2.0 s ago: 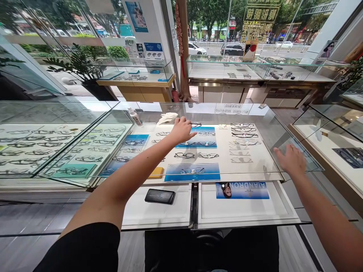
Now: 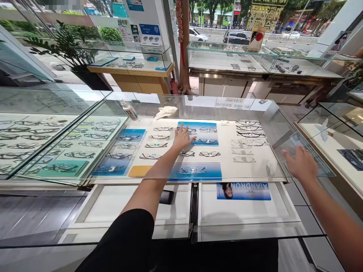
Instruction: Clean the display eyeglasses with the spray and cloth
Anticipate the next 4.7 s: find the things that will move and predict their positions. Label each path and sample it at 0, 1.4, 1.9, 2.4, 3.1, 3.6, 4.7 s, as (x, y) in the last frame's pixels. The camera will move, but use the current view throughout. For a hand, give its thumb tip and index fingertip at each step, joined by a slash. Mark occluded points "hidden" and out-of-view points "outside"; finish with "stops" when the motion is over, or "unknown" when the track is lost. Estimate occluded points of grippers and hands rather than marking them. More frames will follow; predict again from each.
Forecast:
two thin-framed eyeglasses: (251, 139) (251, 139) (251, 139) (251, 139) (261, 142) (264, 209) (241, 157)
left hand: (195, 136)/(190, 132) (240, 203)/(229, 201) (262, 241)/(247, 239) (255, 142)/(250, 138) (256, 144)/(252, 145) (256, 212)/(252, 214) (238, 159)/(236, 160)
right hand: (285, 150)/(296, 147) (280, 147)/(296, 145) (280, 143)/(294, 144) (288, 144)/(294, 143) stops

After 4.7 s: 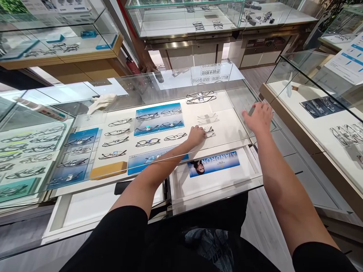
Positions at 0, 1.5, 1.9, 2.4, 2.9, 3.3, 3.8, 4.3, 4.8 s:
two black-framed eyeglasses: (201, 97) (201, 97) (201, 97) (201, 97) (201, 97) (206, 96) (218, 108) (226, 177) (207, 128)
left hand: (206, 135)/(205, 137) (205, 136)/(203, 137) (205, 137)/(204, 137) (229, 181)/(213, 184) (203, 96)/(200, 97) (200, 101)/(199, 100) (211, 112)/(210, 113) (218, 178)/(217, 182) (203, 130)/(205, 132)

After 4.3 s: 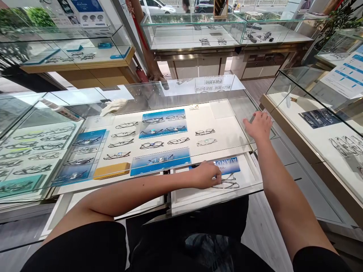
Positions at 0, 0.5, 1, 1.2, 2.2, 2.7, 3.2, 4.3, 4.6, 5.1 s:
two black-framed eyeglasses: (227, 181) (209, 134) (204, 119) (204, 120) (203, 118) (204, 117) (201, 121) stops
left hand: (219, 182)/(218, 186) (206, 135)/(207, 138) (201, 120)/(203, 123) (201, 121)/(203, 124) (205, 117)/(202, 118) (204, 116)/(205, 118) (223, 162)/(222, 161) (106, 243)/(113, 224) (103, 237)/(102, 226) (123, 223)/(118, 220)
right hand: (244, 119)/(252, 116) (245, 119)/(253, 116) (244, 120)/(252, 116) (244, 120)/(252, 116) (245, 119)/(253, 116) (244, 119)/(252, 116) (244, 119)/(253, 116) (249, 103)/(257, 99) (189, 150)/(193, 124) (192, 173)/(198, 141)

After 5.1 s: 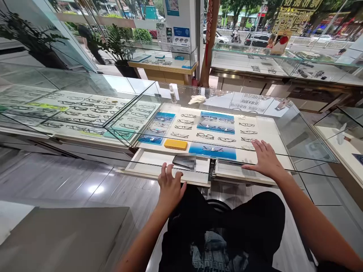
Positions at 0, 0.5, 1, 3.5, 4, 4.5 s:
right hand: (242, 163)/(252, 140) (242, 153)/(249, 141) (240, 149)/(245, 134) (246, 154)/(259, 143) (249, 150)/(261, 140) (247, 149)/(260, 140)

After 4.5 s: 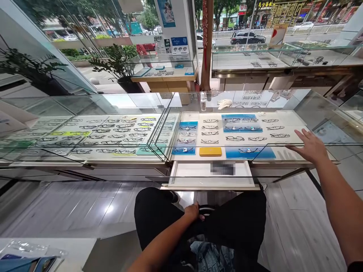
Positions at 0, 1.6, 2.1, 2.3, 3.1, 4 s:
two dark-rimmed eyeglasses with tag: (210, 138) (210, 138) (207, 139) (207, 138) (205, 138) (202, 135)
left hand: (207, 220)/(200, 207) (167, 118)/(155, 115) stops
right hand: (286, 142)/(296, 131) (208, 149)/(206, 149) (210, 144)/(210, 139) (209, 141)/(209, 138) (210, 138)/(208, 139) (211, 138)/(212, 137)

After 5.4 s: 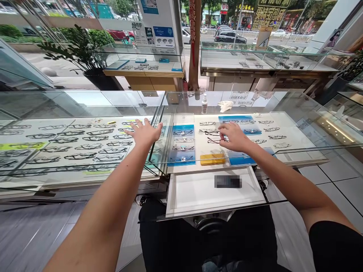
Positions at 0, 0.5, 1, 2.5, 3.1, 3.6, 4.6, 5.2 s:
two thin dark-rimmed eyeglasses: (208, 127) (208, 127) hidden (207, 150) (209, 182) (220, 118) (216, 121) (216, 121)
right hand: (221, 139)/(224, 140) (195, 176)/(205, 176) unknown

